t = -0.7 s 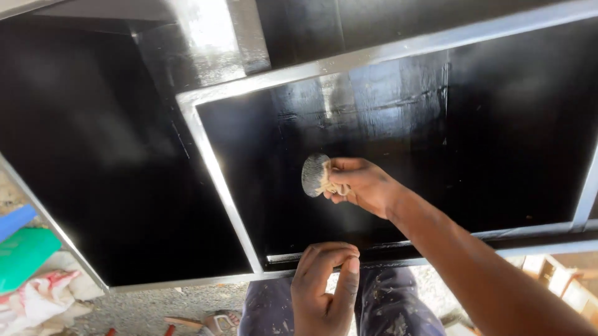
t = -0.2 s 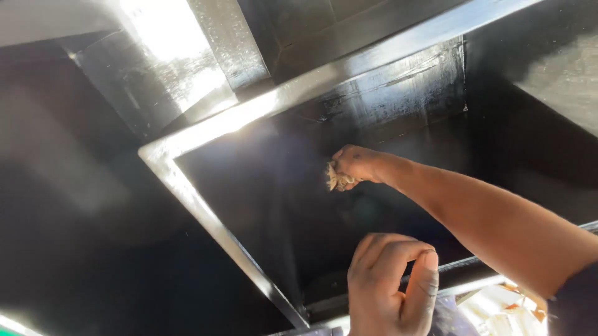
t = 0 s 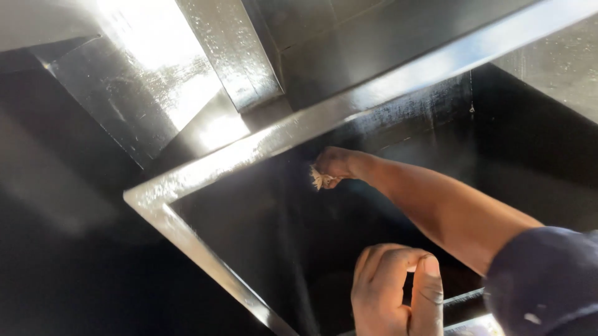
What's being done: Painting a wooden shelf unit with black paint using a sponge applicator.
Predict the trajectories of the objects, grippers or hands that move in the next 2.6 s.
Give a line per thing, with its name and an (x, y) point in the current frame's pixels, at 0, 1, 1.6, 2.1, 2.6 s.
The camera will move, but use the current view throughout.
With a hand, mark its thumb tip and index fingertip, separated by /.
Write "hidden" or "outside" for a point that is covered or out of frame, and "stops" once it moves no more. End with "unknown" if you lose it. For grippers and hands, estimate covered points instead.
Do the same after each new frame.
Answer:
paint-stained sponge applicator: (319, 175) (307, 194) (310, 221) (308, 299) (308, 271)
left hand: (431, 262)/(435, 265) (453, 258)/(454, 256) (508, 283)/(506, 270) (455, 274)/(457, 252) (443, 276)/(420, 237)
right hand: (317, 177)/(314, 183) (312, 193)/(311, 203) (327, 231)/(311, 229) outside (300, 232)/(298, 234)

